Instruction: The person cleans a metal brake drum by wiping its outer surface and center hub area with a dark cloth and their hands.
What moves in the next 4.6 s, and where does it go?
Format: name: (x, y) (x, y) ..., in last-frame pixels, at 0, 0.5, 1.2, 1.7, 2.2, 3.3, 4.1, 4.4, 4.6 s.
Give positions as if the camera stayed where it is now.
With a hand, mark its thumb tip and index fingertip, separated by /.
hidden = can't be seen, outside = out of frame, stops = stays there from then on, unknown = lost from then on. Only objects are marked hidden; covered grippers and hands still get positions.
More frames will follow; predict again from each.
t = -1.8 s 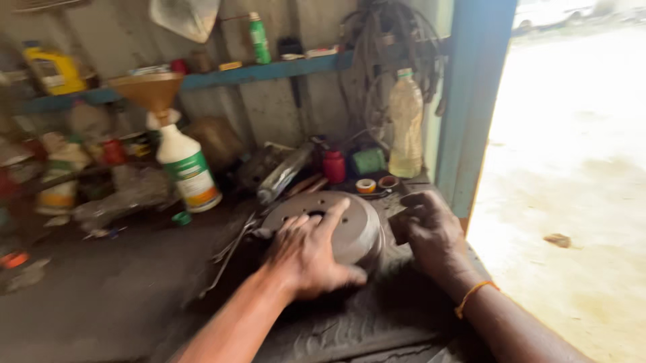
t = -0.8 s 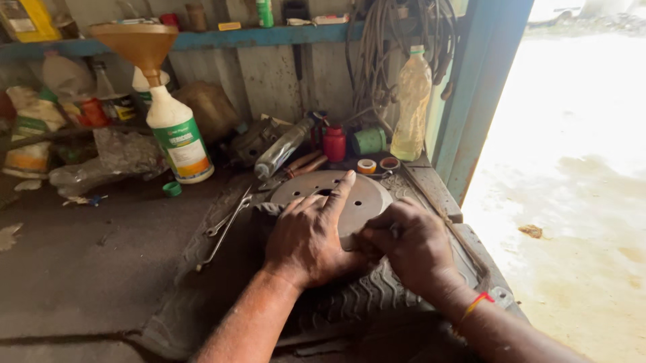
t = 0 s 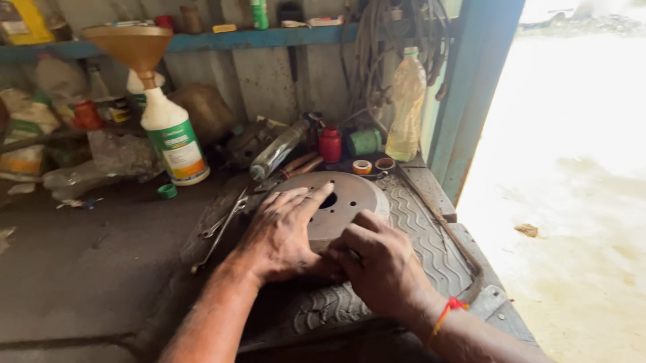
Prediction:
dark piece of abrasive cloth: (335, 254) (366, 229) (373, 221) (378, 216) (375, 220) (356, 238) (366, 222) hidden hidden
left hand: (341, 273)/(325, 183) (338, 274)/(323, 190) (338, 273)/(320, 174) (339, 276)/(322, 181) (336, 274)/(321, 181) (333, 275)/(317, 177) (334, 273)/(317, 174) (315, 275)/(305, 183) (315, 273)/(302, 184)
right hand: (348, 254)/(347, 251) (357, 220)/(355, 222) (329, 237)/(333, 232) (385, 206)/(388, 200) (380, 224)/(381, 210) (364, 234)/(353, 232) (369, 216)/(359, 214) (365, 243)/(347, 238) (344, 247)/(320, 244)

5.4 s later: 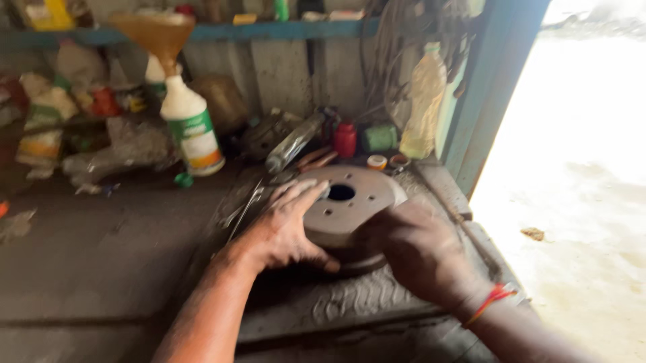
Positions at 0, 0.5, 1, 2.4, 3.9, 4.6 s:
dark piece of abrasive cloth: hidden (380, 228) (432, 196) (378, 218) (377, 239) hidden
small crumpled gray rag: (324, 193) (327, 196) (303, 209) (291, 200) stops
left hand: (331, 272)/(321, 185) (333, 273)/(324, 187) (423, 245)/(364, 169) (379, 273)/(357, 170) (381, 277)/(357, 167) (382, 279)/(376, 180)
right hand: (377, 242)/(362, 238) (392, 222)/(388, 216) (429, 193)/(429, 191) (388, 216)/(380, 213) (399, 230)/(384, 227) (431, 201)/(425, 195)

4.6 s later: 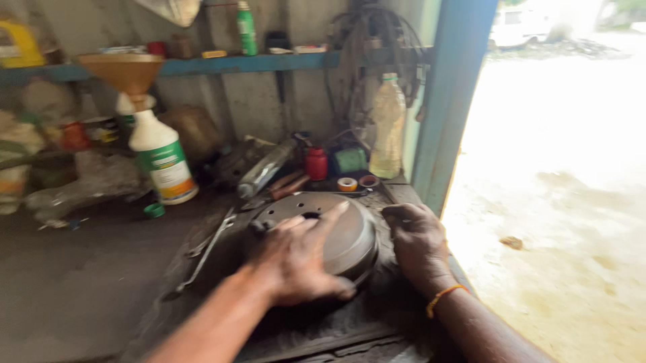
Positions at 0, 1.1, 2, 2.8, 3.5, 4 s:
dark piece of abrasive cloth: hidden (355, 236) (366, 232) (365, 235) (378, 241) (383, 221)
left hand: (347, 295)/(336, 199) (347, 303)/(327, 196) stops
right hand: (391, 215)/(386, 209) (363, 233)/(355, 230) (370, 234)/(364, 233) (382, 254)/(370, 231) (378, 290)/(381, 238) (385, 220)/(388, 203)

